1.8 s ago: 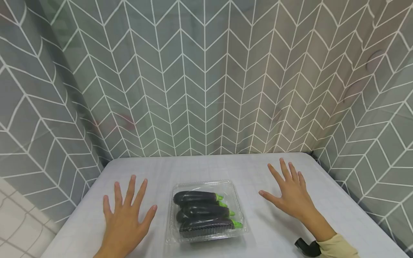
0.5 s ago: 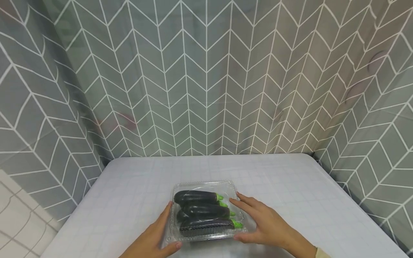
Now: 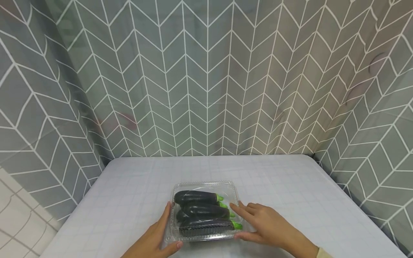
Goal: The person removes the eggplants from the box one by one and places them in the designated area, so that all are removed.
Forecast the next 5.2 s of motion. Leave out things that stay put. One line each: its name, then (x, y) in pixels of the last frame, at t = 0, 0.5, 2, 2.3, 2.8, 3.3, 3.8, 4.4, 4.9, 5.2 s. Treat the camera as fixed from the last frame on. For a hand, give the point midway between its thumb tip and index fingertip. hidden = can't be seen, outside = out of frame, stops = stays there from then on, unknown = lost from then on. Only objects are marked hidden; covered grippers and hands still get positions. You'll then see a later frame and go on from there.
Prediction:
clear plastic clamshell box: (205, 211) (204, 212) (201, 209) stops
left hand: (174, 223) (173, 223) (168, 216) (166, 213) (164, 213) (160, 221) stops
right hand: (231, 223) (230, 224) (229, 211) (229, 210) (227, 212) stops

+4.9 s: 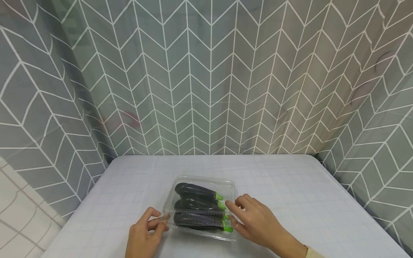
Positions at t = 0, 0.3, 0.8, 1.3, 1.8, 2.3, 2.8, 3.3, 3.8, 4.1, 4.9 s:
clear plastic clamshell box: (201, 208) (201, 208) (201, 208) (203, 215) (204, 214) (206, 213) (209, 212) stops
left hand: (160, 222) (161, 221) (162, 219) (162, 215) (166, 217) (170, 218) stops
right hand: (228, 212) (227, 213) (227, 210) (208, 229) (213, 232) (216, 221) (190, 219) (167, 224) (167, 226) (168, 226) (173, 217)

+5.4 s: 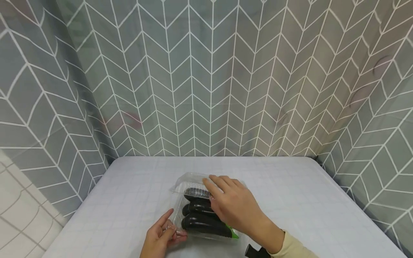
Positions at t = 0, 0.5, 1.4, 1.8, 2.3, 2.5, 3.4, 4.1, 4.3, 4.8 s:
clear plastic clamshell box: (211, 210) (211, 209) (211, 203) (211, 202) stops
right hand: (206, 191) (218, 185) (232, 164) (237, 154) (241, 152) (240, 153) (239, 153) (238, 154) (236, 155) (233, 158)

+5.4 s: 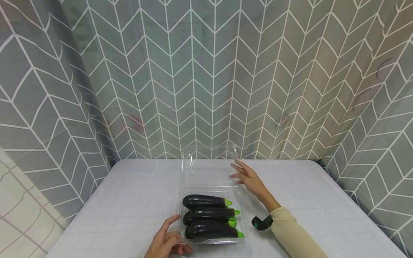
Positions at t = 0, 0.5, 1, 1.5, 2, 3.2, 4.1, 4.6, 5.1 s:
dark purple eggplant with green stem: (214, 213) (214, 213) (214, 213) (214, 213) (214, 213) (214, 213) (214, 212) (217, 209) (221, 201)
left hand: (178, 230) (178, 227) (173, 222) (179, 223) (179, 223) (182, 221) stops
right hand: (235, 168) (234, 171) (233, 175) (234, 179) (236, 176) (218, 213) (216, 215) (219, 212) (224, 204)

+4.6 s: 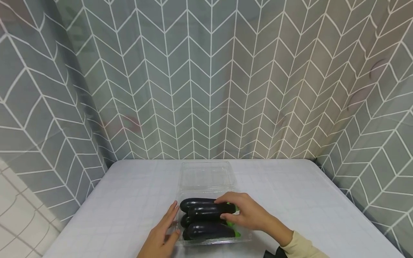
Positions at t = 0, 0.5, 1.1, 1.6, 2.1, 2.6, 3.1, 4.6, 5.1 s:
dark purple eggplant with green stem: (214, 209) (218, 201) (229, 186) (236, 177) (238, 174) (242, 172) (244, 170) (250, 164) (251, 164)
right hand: (217, 212) (222, 204) (233, 189) (239, 179) (242, 177) (245, 174) (247, 172) (254, 164) (254, 164)

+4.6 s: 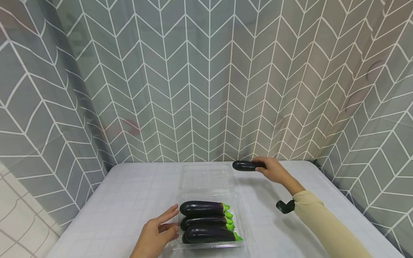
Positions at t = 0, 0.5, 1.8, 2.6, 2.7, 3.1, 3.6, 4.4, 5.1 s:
right hand: (254, 166) (254, 166) (254, 169) (254, 171) (254, 171) (254, 172) (250, 167) (231, 174) (215, 191)

